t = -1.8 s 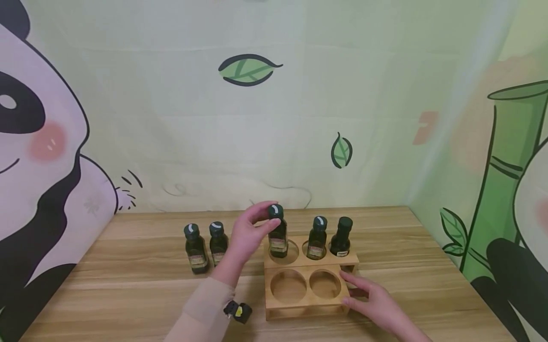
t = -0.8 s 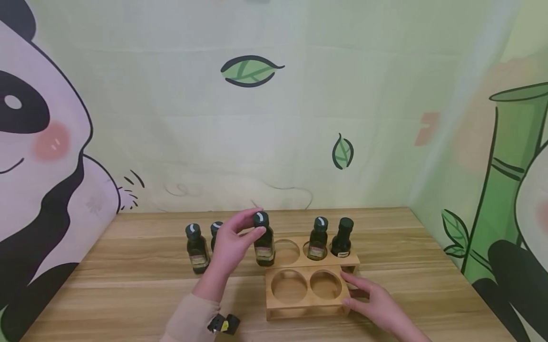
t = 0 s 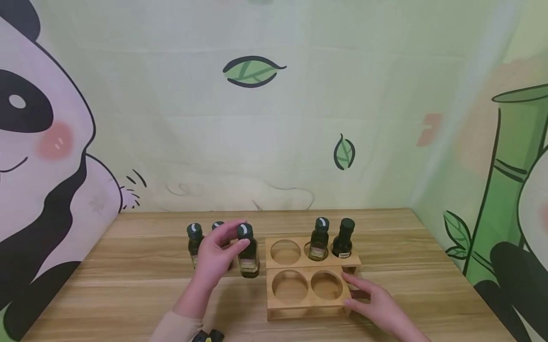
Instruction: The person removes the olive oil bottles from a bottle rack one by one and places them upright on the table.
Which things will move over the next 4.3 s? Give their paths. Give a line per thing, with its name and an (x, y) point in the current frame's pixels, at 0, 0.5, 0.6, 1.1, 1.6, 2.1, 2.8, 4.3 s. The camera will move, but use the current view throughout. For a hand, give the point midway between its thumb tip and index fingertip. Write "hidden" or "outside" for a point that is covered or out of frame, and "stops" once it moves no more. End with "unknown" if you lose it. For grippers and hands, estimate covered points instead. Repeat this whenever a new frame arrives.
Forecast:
dark green square olive oil bottle: (248, 253) (237, 259) (233, 260) (211, 261) (189, 263) (177, 260) (171, 256) (174, 252)
left hand: (247, 226) (236, 231) (232, 232) (211, 234) (189, 235) (178, 232) (172, 229) (175, 225)

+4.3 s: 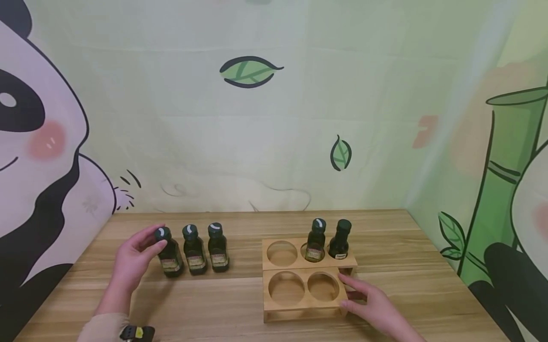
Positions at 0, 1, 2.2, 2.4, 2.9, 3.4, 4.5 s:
left hand: (170, 227) (171, 227) (152, 234) (154, 235) (175, 242) (203, 250) (248, 250)

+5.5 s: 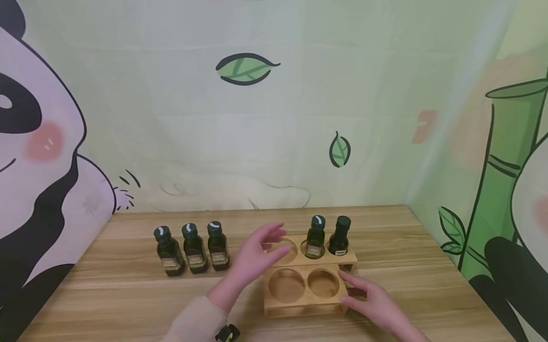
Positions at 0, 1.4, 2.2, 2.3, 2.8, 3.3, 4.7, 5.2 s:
dark green square olive oil bottle: (315, 238) (315, 238) (316, 239) (316, 239) (316, 239) (315, 239) (305, 238) (293, 246)
left hand: (283, 230) (307, 216) (316, 216) (316, 216) (316, 216) (315, 217) (305, 209) (293, 217)

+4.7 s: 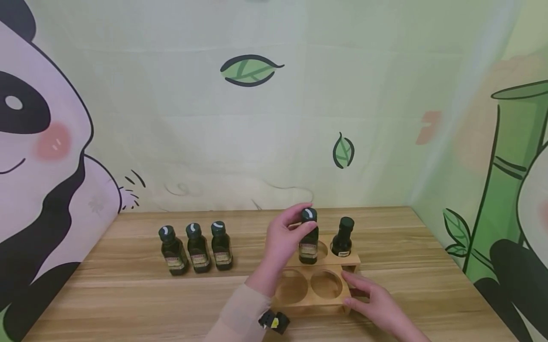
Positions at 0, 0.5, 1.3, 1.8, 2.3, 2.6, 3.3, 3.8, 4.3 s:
dark green square olive oil bottle: (308, 238) (295, 247) (263, 252) (242, 254) (228, 263) (224, 265) (216, 271) (215, 275) (215, 277)
left hand: (308, 210) (296, 217) (263, 221) (243, 224) (231, 231) (226, 234) (218, 240) (218, 244) (218, 246)

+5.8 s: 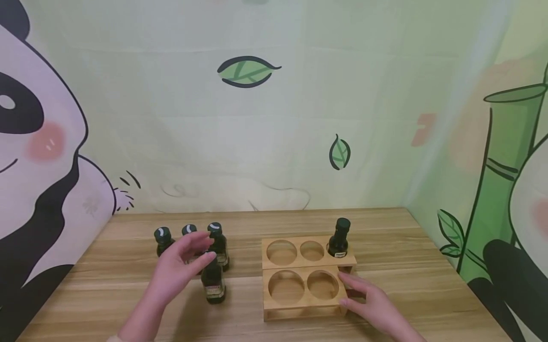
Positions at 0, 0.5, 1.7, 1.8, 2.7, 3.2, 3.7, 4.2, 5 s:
left hand: (216, 237) (228, 229) (273, 227) (278, 229) (308, 237) (320, 236) (329, 228) (333, 220) (336, 220)

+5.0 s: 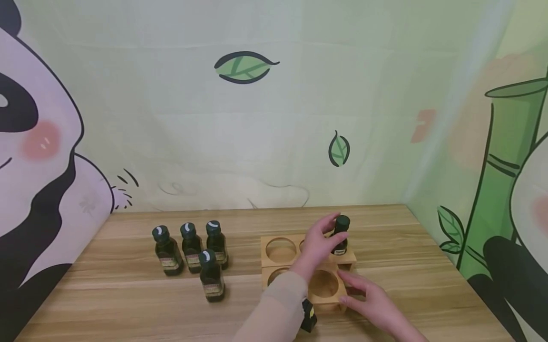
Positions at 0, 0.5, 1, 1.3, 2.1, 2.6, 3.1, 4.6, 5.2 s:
dark round olive oil bottle with white label: (340, 237) (340, 237) (338, 236) (336, 232) (325, 232) (316, 238) (305, 247) (260, 274) (233, 286)
left hand: (336, 218) (336, 218) (333, 215) (331, 209) (321, 208) (312, 211) (302, 219) (260, 244) (233, 254)

